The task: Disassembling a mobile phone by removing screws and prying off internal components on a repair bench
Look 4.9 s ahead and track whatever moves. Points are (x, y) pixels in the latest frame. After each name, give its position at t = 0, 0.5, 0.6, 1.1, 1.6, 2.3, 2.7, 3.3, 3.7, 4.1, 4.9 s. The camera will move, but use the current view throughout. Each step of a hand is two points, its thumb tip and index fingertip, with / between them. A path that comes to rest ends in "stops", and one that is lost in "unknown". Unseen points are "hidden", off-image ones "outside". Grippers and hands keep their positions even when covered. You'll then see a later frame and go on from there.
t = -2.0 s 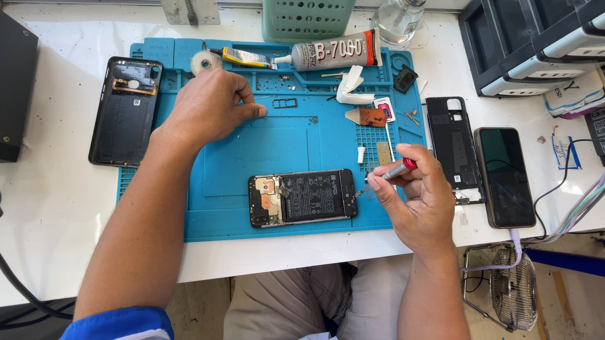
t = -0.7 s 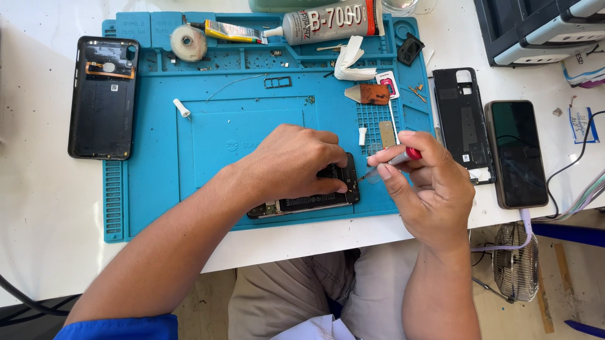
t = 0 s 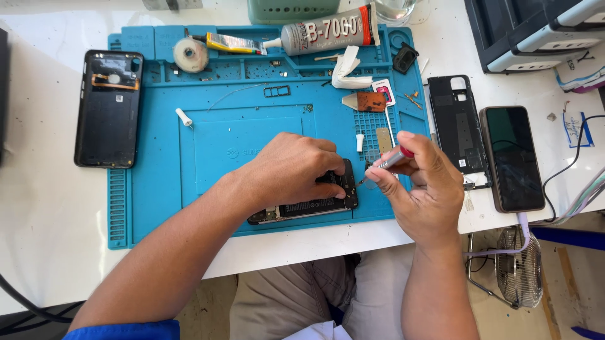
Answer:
left hand: (343, 195)/(337, 176) (352, 186)/(350, 180) (354, 184)/(351, 182) (356, 185)/(344, 183) (356, 189)/(346, 183) (356, 191)/(343, 185) (359, 192)/(347, 187) (358, 193)/(346, 188) (355, 195)/(348, 187) (356, 195)/(351, 188) (355, 194)/(341, 192)
right hand: (372, 171)/(400, 138) (380, 174)/(388, 143) (381, 176)/(388, 142) (378, 170)/(387, 137) (376, 167)/(404, 129) (379, 152)/(398, 126) (375, 157)/(392, 131) (370, 166)/(388, 128) (360, 157)/(378, 130) stops

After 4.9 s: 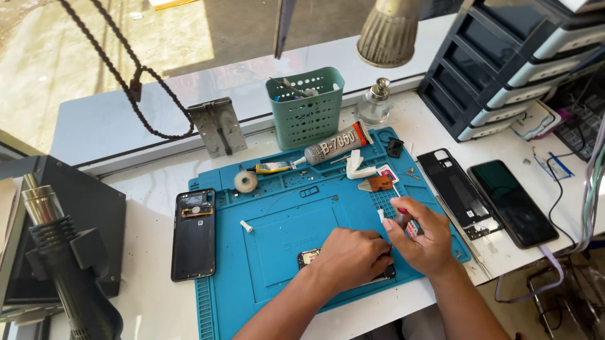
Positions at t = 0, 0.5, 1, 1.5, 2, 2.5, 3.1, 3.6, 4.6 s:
silver precision screwdriver with red cap: (400, 221) (402, 233) (410, 236) (412, 234) (417, 228) (416, 234) stops
right hand: (387, 223)/(394, 201) (399, 241)/(402, 212) (407, 246)/(416, 216) (403, 243)/(416, 214) (406, 238)/(412, 212) (408, 240)/(410, 216) (406, 242)/(408, 219) (403, 244)/(407, 215) (411, 244)/(420, 217)

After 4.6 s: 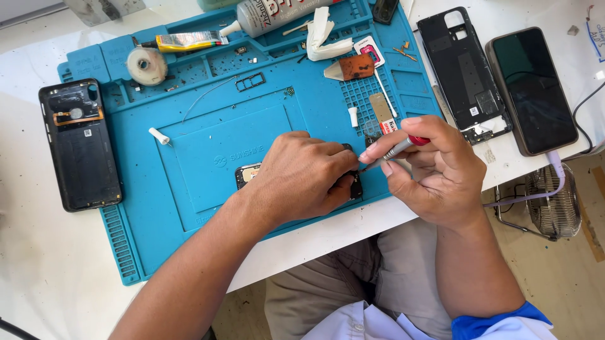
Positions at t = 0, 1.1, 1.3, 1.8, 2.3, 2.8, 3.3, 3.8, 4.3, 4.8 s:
silver precision screwdriver with red cap: (393, 152) (398, 150) (397, 141) (383, 132) (395, 126) (403, 128) (380, 153) (379, 160) (371, 189) (370, 191)
left hand: (344, 174)/(346, 170) (345, 176)/(346, 172) (344, 176)/(340, 175) (339, 173)/(346, 172) (350, 175)/(356, 171) (354, 173)/(349, 173) (335, 148)/(345, 145) (335, 146)/(343, 141) (312, 122)/(316, 117) (229, 115)/(236, 112)
right hand: (386, 164)/(406, 125) (389, 161)/(415, 116) (390, 154)/(418, 97) (381, 134)/(400, 77) (392, 135)/(416, 73) (399, 138)/(433, 74) (376, 169)/(386, 108) (377, 175)/(388, 119) (363, 200)/(375, 174) (364, 201)/(364, 187)

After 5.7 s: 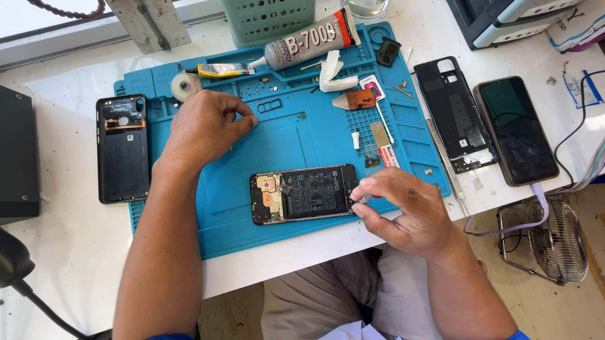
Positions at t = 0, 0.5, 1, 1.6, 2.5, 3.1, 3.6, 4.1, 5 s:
left hand: (248, 121)/(250, 120) (262, 125)/(263, 122) (341, 219)/(342, 173) (326, 219)/(336, 176) (327, 216)/(332, 186) (337, 217)/(342, 212) (337, 216)/(341, 212) (338, 216)/(341, 213) (342, 213)/(339, 211)
right hand: (356, 206)/(357, 184) (354, 207)/(359, 179) (346, 208)/(355, 191) (352, 203)/(360, 181) (364, 202)/(373, 177) (365, 202)/(373, 179) (361, 209)/(368, 177) (361, 202)/(369, 172) (363, 203)/(358, 178)

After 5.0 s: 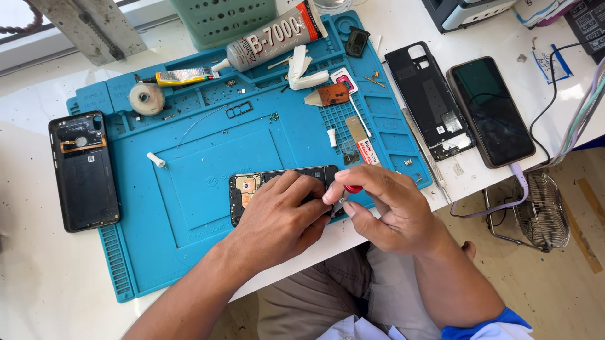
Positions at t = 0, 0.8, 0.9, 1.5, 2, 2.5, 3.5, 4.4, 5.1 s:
silver precision screwdriver with red cap: (343, 197) (340, 197) (341, 196) (353, 190) (371, 170) (371, 162) stops
left hand: (324, 213)/(321, 212) (325, 216)/(323, 210) (323, 216)/(323, 211) (327, 221)/(325, 210) (320, 203)/(311, 200) (222, 135)/(222, 122) (214, 130)/(212, 114) (220, 141)/(221, 130) (223, 145)/(227, 126)
right hand: (341, 204)/(333, 179) (344, 203)/(339, 173) (342, 201)/(338, 173) (355, 189)/(361, 155) (375, 172)/(400, 131) (375, 160)/(400, 121) (374, 160)/(396, 123) stops

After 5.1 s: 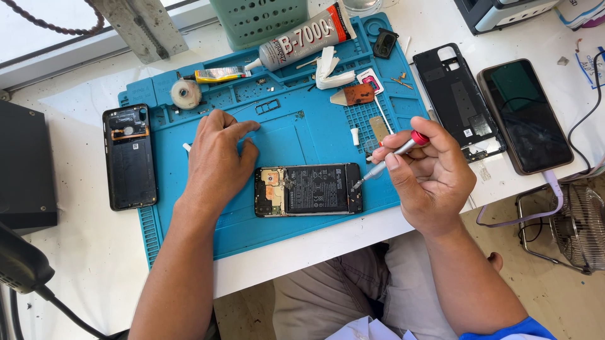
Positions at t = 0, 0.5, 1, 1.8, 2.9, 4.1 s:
silver precision screwdriver with red cap: (389, 160) (390, 161) (410, 157) (367, 162) (354, 169) (350, 168)
opened phone with exposed battery: (308, 190) (308, 190) (308, 190) (300, 194) (300, 196) (297, 202)
left hand: (250, 140)/(255, 122) (271, 145)/(276, 133) (313, 180)/(304, 148) (328, 215)/(306, 169) (330, 216)/(300, 177) (328, 226)/(303, 173)
right hand: (392, 159)/(414, 123) (394, 158)/(415, 124) (412, 148)/(412, 132) (351, 200)/(346, 169) (349, 197)/(346, 178) (345, 195)/(346, 179)

